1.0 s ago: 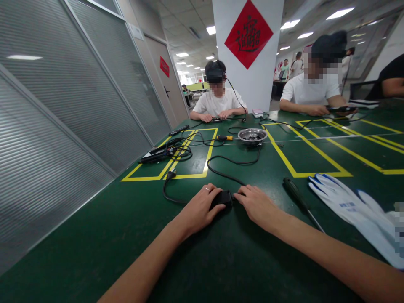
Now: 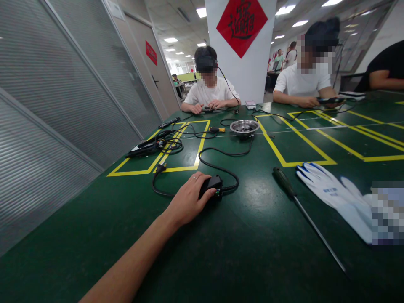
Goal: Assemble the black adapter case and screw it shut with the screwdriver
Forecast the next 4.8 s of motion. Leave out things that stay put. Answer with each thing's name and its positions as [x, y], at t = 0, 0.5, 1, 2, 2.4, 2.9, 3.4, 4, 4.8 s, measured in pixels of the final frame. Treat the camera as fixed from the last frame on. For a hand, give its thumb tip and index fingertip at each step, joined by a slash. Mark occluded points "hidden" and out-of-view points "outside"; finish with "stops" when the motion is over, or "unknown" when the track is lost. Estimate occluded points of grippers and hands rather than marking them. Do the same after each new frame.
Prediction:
black adapter case top cover: [211, 183] [239, 203] [271, 181] [258, 181] [258, 181] [258, 181] [258, 181] [262, 180] [237, 205]
black adapter case bottom shell: [214, 196] [214, 196] [212, 197] [212, 197] [235, 217] [238, 219] [239, 223] [233, 211] [241, 222]
adapter circuit board with black power cord: [216, 193] [216, 193] [210, 191] [205, 180] [215, 188] [237, 213] [240, 217] [233, 204] [225, 213]
left hand: [215, 189]/[214, 179] [240, 219]/[242, 199] [213, 196]/[211, 185] [207, 182]/[205, 176] [217, 193]/[214, 185] [238, 232]/[240, 203] [235, 228]/[248, 209] [228, 218]/[248, 205] [243, 216]/[241, 193]
right hand: [257, 272]/[241, 244] [244, 209]/[236, 195] [278, 170]/[263, 172] [216, 207]/[207, 196] [253, 230]/[243, 221] [267, 212]/[250, 204] [265, 219]/[249, 210] [269, 190]/[264, 183] [253, 230]/[247, 210]

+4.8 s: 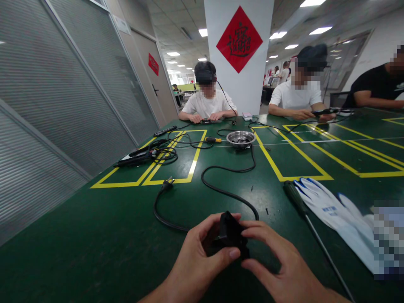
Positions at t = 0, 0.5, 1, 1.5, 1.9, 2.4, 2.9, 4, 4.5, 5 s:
green-handled screwdriver: [306, 215] [306, 215] [300, 213] [298, 203] [296, 193] [314, 199] [314, 210] [317, 210] [311, 216] [305, 221]
black adapter case top cover: [231, 231] [225, 227] [225, 227] [225, 228] [228, 227] [227, 228] [227, 229] [228, 228] [226, 226] [233, 219]
black adapter case bottom shell: [235, 252] [227, 237] [226, 238] [227, 238] [230, 237] [230, 237] [231, 238] [231, 237] [227, 236] [233, 229]
adapter circuit board with black power cord: [218, 242] [240, 228] [240, 227] [240, 227] [242, 227] [242, 226] [242, 227] [242, 227] [244, 226] [249, 218]
small black screw: [251, 188] [251, 188] [251, 188] [251, 188] [252, 190] [245, 198] [236, 217] hidden hidden hidden
small black screw: [267, 210] [267, 210] [267, 210] [267, 210] [267, 210] [267, 210] [267, 210] [267, 210] [248, 216] [230, 221]
left hand: [238, 247]/[237, 216] [226, 243]/[234, 217] [230, 247]/[231, 207] [224, 243]/[231, 221] [226, 243]/[236, 224] [227, 243]/[239, 225] [228, 244]/[237, 226] [229, 243]/[241, 221] [221, 244]/[227, 220] [212, 220]/[222, 217]
right hand: [250, 261]/[243, 237] [273, 220]/[267, 212] [286, 205]/[292, 199] unknown

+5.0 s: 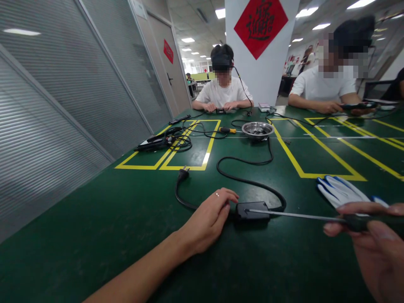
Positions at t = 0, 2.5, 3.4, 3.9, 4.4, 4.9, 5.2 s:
green-handled screwdriver: [344, 221] hidden [310, 169] [313, 167] [321, 172] [316, 166] [315, 173]
black adapter case bottom shell: [252, 219] [263, 218] stops
left hand: [230, 207]/[240, 206] [247, 226]/[271, 212] stops

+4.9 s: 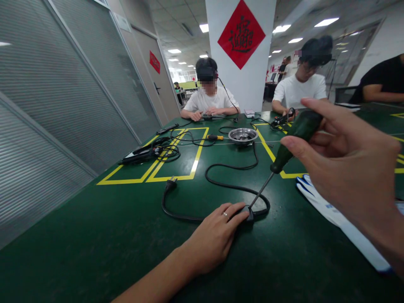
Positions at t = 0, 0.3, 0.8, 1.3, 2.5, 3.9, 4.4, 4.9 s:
green-handled screwdriver: [274, 172] [265, 180] [264, 171] [268, 173] [285, 167] [242, 185] [307, 214] [310, 217]
black adapter case top cover: [242, 213] [242, 214] [242, 213] [242, 213] [236, 214] [235, 216] [237, 213] [203, 200]
black adapter case bottom shell: [247, 221] [247, 222] [247, 221] [247, 221] [238, 225] [237, 226] [240, 223] [206, 209]
adapter circuit board with black power cord: [256, 214] [256, 214] [256, 213] [255, 213] [255, 215] [254, 216] [254, 212] [216, 201]
left hand: [233, 231]/[252, 214] [234, 231]/[252, 214] [232, 231]/[251, 213] [235, 230]/[252, 213] [231, 231]/[232, 209] [227, 231]/[226, 225] [239, 230]/[241, 203] [208, 207]/[211, 194]
right hand: [285, 147]/[305, 102] [277, 161]/[288, 113] [275, 156]/[282, 109] [281, 160]/[293, 111] [313, 144]/[343, 80] [278, 149]/[279, 99] [285, 180]/[289, 169] [270, 198]/[267, 181]

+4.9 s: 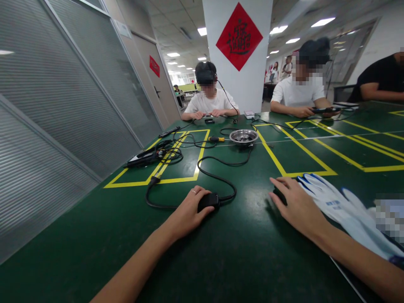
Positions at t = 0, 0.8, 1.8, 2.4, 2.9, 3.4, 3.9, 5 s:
black adapter case top cover: [208, 199] [221, 209] [256, 202] [274, 185] [269, 186] [265, 187] stops
black adapter case bottom shell: [211, 208] hidden [210, 209] [212, 209] [212, 209] [233, 213] [242, 229] [239, 234]
adapter circuit board with black power cord: [220, 200] [197, 204] [208, 203] [207, 197] [203, 194] [212, 200] [241, 223] [239, 227]
left hand: [213, 207]/[215, 194] [228, 222]/[227, 201] [216, 209]/[212, 193] [212, 200]/[209, 190] [210, 196]/[206, 187] [218, 206]/[213, 196] [242, 239]/[242, 215] [230, 239]/[243, 219]
right hand: [272, 197]/[269, 181] [256, 201]/[248, 188] [268, 194]/[256, 191] [266, 180]/[262, 178] [246, 196]/[243, 183] [246, 222]/[236, 218] [261, 226]/[248, 216] [261, 229]/[247, 222]

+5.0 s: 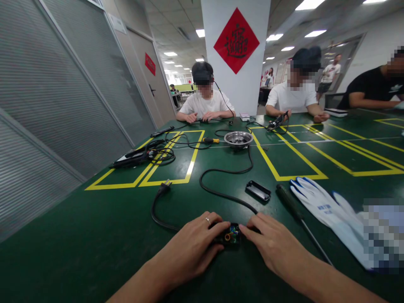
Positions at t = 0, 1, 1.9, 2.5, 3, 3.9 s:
green-handled screwdriver: [301, 221] [301, 221] [301, 221] [296, 213] [310, 187] [314, 206]
black adapter case top cover: [258, 191] [260, 189] [225, 224] stops
black adapter case bottom shell: [230, 242] [223, 234] [227, 234] stops
adapter circuit board with black power cord: [229, 235] [223, 226] [239, 224] stops
small black screw: hidden hidden [250, 185] [250, 185] [250, 185] [243, 198]
left hand: [220, 248]/[235, 226] [221, 229]/[228, 206] [231, 241]/[236, 214] [226, 240]/[231, 207] [224, 238]/[234, 223] [226, 240]/[236, 223]
right hand: [253, 236]/[238, 228] [268, 203]/[268, 184] [271, 220]/[264, 203] [284, 205]/[289, 205] [319, 183]/[330, 181] [328, 207]/[339, 201]

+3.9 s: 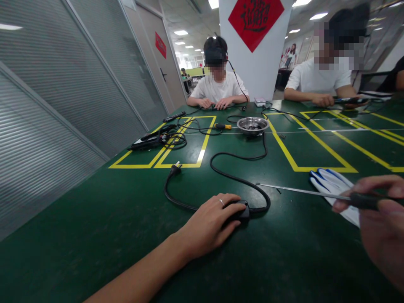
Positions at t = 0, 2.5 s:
green-handled screwdriver: [350, 199] [324, 227]
small black screw: [278, 190] [234, 201]
left hand: [237, 224]/[249, 209] [214, 193]/[224, 193]
right hand: [372, 202]/[392, 196] [336, 234]/[367, 227]

